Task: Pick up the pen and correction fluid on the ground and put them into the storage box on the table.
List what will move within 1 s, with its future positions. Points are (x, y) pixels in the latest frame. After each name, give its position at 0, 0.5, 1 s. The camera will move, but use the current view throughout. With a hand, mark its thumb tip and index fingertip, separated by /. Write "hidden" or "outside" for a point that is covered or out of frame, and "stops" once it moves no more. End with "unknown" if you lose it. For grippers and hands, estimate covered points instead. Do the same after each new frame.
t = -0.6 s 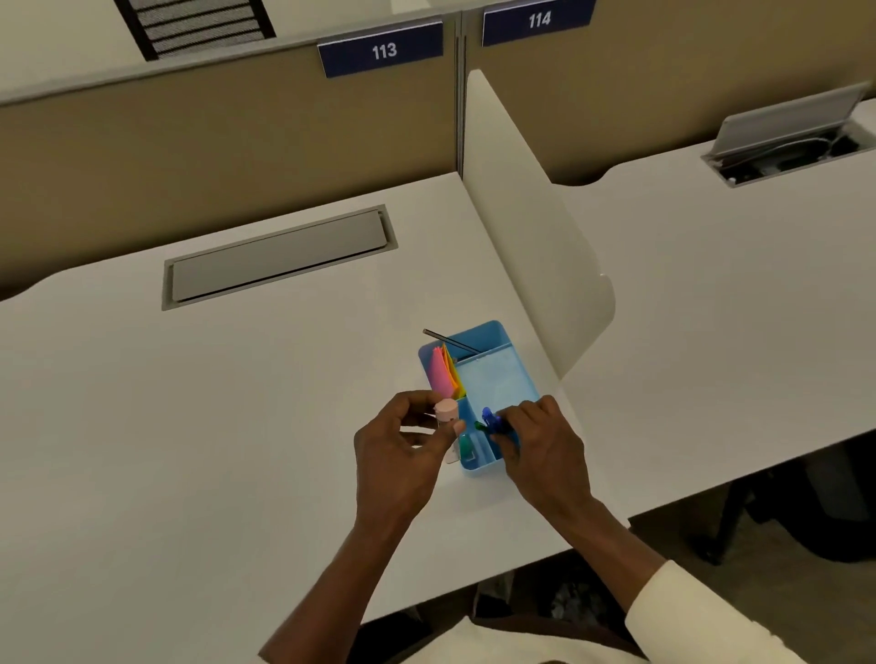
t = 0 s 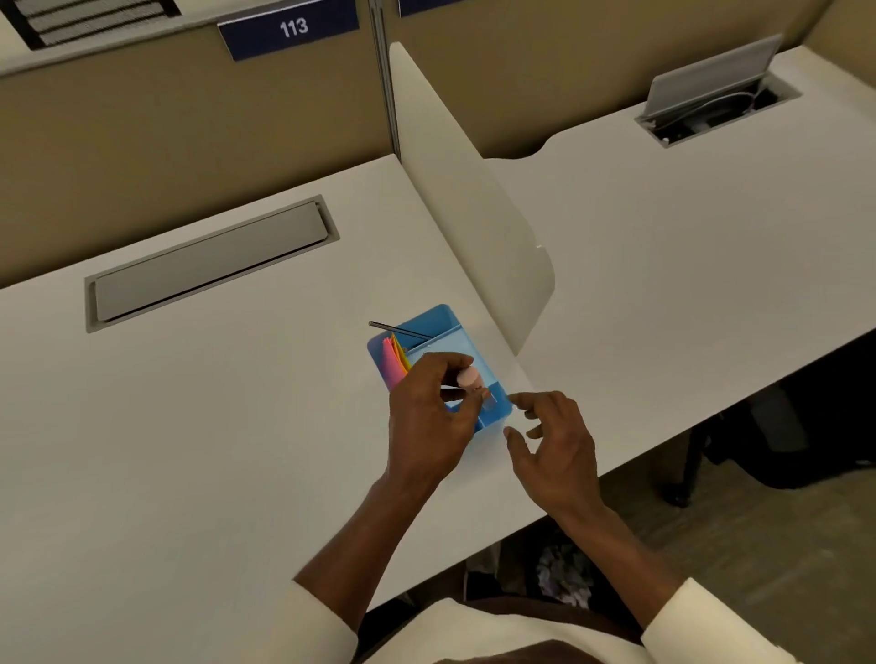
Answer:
correction fluid bottle with pale pink cap: (468, 382) (488, 409) (491, 405)
left hand: (485, 388)/(466, 367) (496, 419)/(484, 401) (490, 427)/(476, 407)

